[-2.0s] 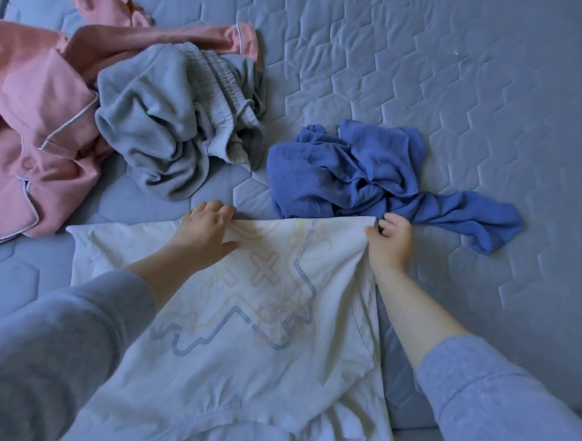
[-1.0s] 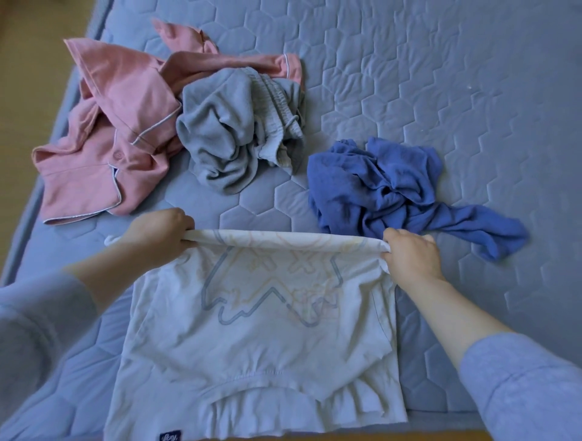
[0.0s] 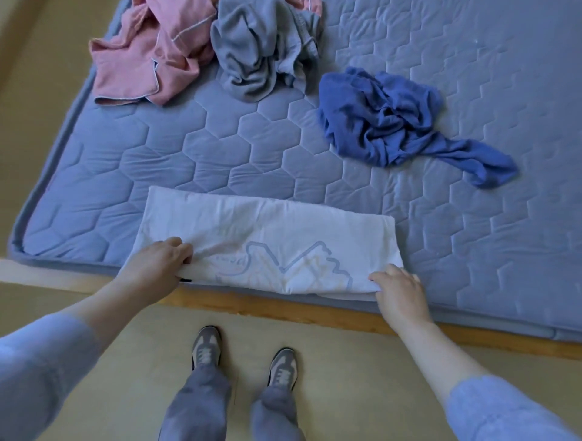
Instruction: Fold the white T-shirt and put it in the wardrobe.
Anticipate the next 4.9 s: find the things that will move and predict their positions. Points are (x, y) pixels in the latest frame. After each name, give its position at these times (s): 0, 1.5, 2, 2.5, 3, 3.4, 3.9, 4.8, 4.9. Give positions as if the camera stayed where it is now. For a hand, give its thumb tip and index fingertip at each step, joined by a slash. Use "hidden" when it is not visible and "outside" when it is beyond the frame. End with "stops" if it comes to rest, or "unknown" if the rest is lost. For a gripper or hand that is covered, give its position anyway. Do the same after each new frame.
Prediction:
white T-shirt: (266, 246) (255, 246) (314, 262) (335, 258) (260, 239) (171, 226) (193, 236) (211, 239) (210, 239)
left hand: (173, 269)/(183, 262) (287, 241)/(287, 229) (374, 234)/(364, 217) (396, 208)/(395, 206) (287, 158)/(291, 157) (143, 171)/(164, 170) (151, 201)/(143, 217) (163, 206)/(149, 211) (169, 212)/(152, 226)
right hand: (383, 287)/(368, 275) (367, 277)/(379, 287) (364, 289)/(370, 286) (381, 285)/(383, 284) (308, 263)/(317, 272) (169, 250)/(184, 251) (146, 272)/(141, 262) (264, 255)/(267, 266) (258, 247)/(259, 256)

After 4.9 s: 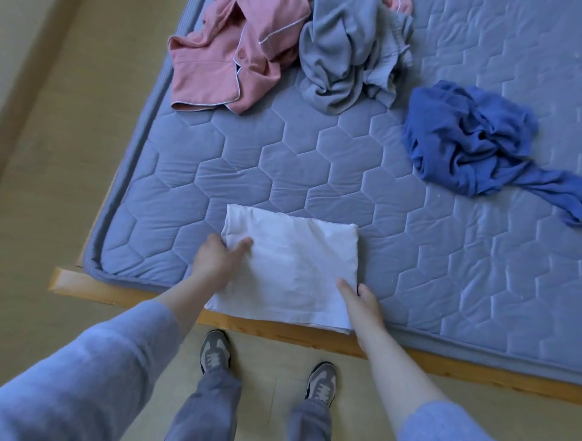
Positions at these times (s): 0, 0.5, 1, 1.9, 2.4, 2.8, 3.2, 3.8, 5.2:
white T-shirt: (286, 268) (369, 242) hidden hidden hidden hidden hidden hidden hidden
left hand: (247, 237)/(225, 247) (277, 180)/(259, 201) unknown
right hand: (338, 281)/(337, 290) (477, 263)/(477, 296) unknown

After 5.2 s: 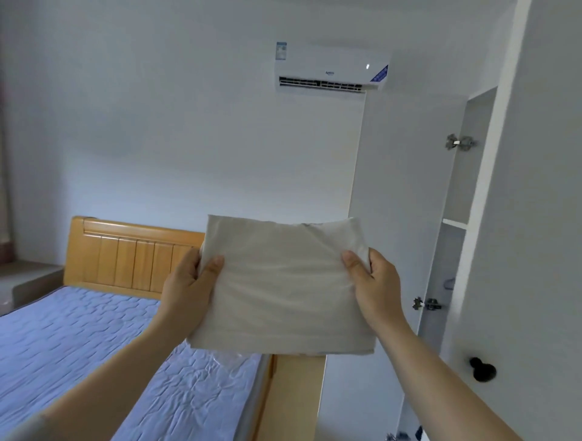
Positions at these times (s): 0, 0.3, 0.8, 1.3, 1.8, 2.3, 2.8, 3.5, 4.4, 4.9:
white T-shirt: (284, 286) (277, 254) (337, 238) (425, 239) (497, 232) (557, 239) (526, 231) (544, 229) outside outside
left hand: (217, 255)/(206, 272) (232, 223)/(224, 236) (299, 214)/(294, 223) (389, 214)/(384, 222) (466, 212)/(467, 216) (521, 216)/(513, 223) (522, 225)/(502, 224) (535, 237)/(551, 225) outside outside
right hand: (347, 250)/(359, 275) (322, 226)/(329, 242) (371, 219)/(375, 231) (462, 222)/(462, 231) (546, 212)/(555, 224) outside (509, 232)/(525, 237) (534, 236)/(550, 235) outside outside

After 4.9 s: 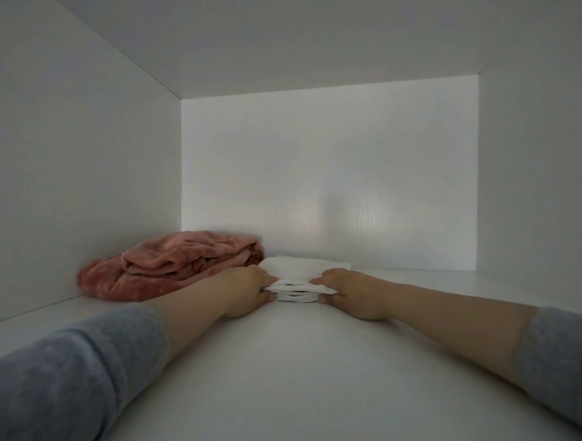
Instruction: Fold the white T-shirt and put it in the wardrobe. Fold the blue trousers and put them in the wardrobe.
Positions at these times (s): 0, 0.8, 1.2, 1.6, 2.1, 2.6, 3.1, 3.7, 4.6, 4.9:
white T-shirt: (302, 277) (244, 327) (244, 327) hidden hidden hidden hidden hidden hidden hidden
left hand: (277, 291)/(277, 288) outside/(443, 397) unknown

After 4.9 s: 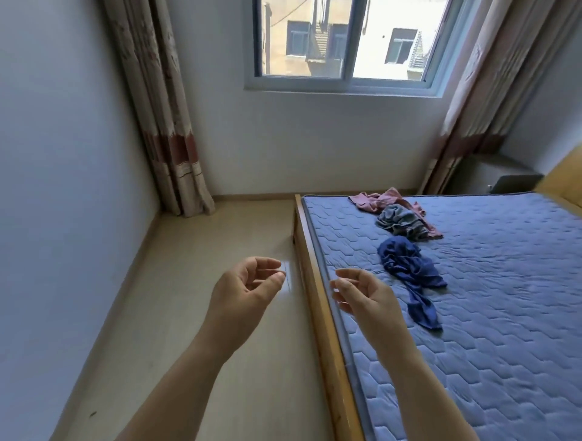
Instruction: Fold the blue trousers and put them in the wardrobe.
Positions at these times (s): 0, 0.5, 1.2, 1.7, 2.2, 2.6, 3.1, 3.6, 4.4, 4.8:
blue trousers: (411, 273) (411, 273) (411, 273) (411, 273) (411, 273) (411, 273) (411, 273) (403, 272) (393, 270) (392, 276)
left hand: (279, 275)/(281, 267) (299, 204)/(302, 202) (329, 168)/(331, 166) (349, 162)/(350, 162) (378, 176)/(379, 175) (381, 197)/(383, 197) (391, 223)/(391, 223) (401, 241)/(396, 240) (386, 243)/(381, 238) (399, 248)/(397, 243)
right hand: (337, 281)/(335, 273) (340, 224)/(340, 221) (361, 187)/(360, 186) (369, 188)/(369, 187) (394, 209)/(393, 209) (394, 229)/(392, 229) (405, 248)/(406, 251) (411, 260)/(421, 264) (396, 263)/(402, 268) (401, 269)/(400, 269)

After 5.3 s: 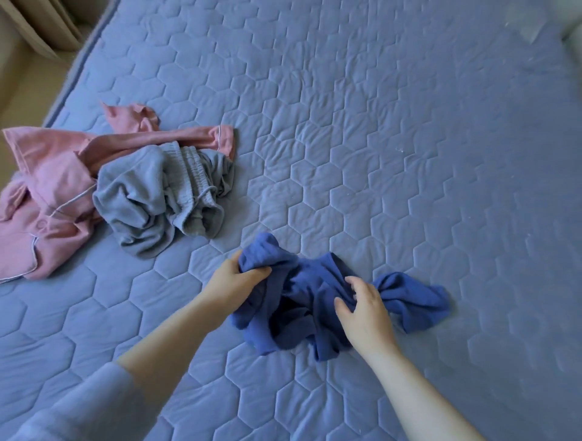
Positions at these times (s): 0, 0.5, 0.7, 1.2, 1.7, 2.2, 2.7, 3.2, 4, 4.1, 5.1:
blue trousers: (309, 300) (373, 304) hidden hidden hidden hidden hidden hidden hidden hidden hidden
left hand: (267, 267)/(263, 262) outside unknown
right hand: (336, 298)/(345, 278) (472, 129)/(468, 94) unknown

